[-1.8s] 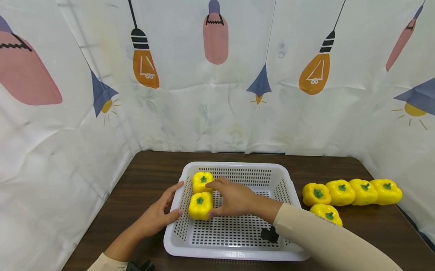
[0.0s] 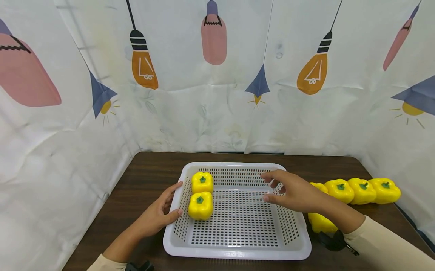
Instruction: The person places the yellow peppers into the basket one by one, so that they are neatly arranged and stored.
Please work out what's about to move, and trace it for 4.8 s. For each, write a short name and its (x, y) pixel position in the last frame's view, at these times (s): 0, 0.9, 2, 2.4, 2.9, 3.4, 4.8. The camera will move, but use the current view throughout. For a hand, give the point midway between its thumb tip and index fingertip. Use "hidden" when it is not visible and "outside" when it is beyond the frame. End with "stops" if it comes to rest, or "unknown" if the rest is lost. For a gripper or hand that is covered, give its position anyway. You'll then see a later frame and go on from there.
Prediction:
yellow bell pepper: (322, 222) (322, 222) (322, 222) (322, 216) (323, 217) (323, 217) (318, 194)
right hand: (256, 190) (291, 199) (318, 213) (322, 215) (324, 218) (324, 219) (320, 195)

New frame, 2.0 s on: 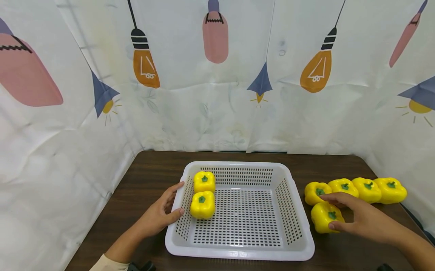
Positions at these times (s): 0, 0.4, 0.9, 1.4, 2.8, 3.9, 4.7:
yellow bell pepper: (327, 218) (327, 217) (328, 218) (327, 218) (323, 193) (290, 200) (271, 210)
right hand: (321, 214) (326, 215) (328, 218) (328, 219) (324, 195) (288, 200) (266, 210)

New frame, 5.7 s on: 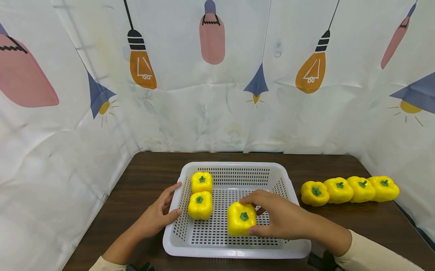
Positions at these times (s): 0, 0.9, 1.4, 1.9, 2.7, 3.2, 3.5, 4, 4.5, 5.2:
yellow bell pepper: (241, 219) (230, 229) (221, 229) (212, 229) (200, 229) (197, 230) (195, 230) (192, 231) (195, 230) (198, 229)
right hand: (237, 221) (224, 231) (215, 232) (207, 231) (193, 232) (190, 233) (189, 233) (188, 235) (190, 234) (214, 227)

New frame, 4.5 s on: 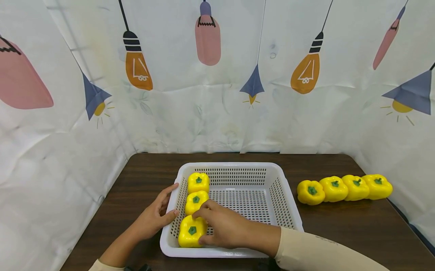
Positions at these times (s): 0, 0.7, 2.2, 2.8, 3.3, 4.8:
right hand: (187, 234) (212, 228) (302, 184) (336, 176) (354, 173) unknown

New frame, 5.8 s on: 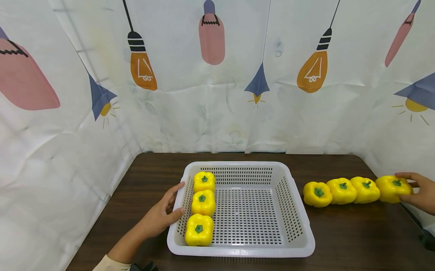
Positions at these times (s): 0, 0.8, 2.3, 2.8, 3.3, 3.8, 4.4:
yellow bell pepper: (394, 189) (398, 175) (350, 164) (338, 165) (328, 165) (316, 165) (302, 167)
right hand: (400, 186) (406, 172) (352, 161) (340, 162) (330, 163) (318, 164) (302, 164)

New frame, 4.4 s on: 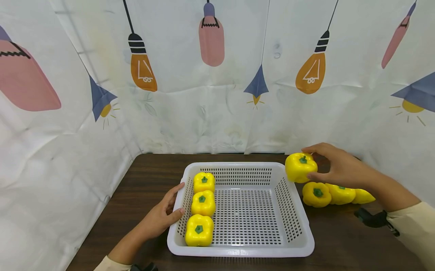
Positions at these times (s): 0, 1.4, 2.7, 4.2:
yellow bell pepper: (300, 167) (273, 168) (255, 171) (238, 178)
right hand: (301, 165) (271, 167) (251, 169) (233, 176)

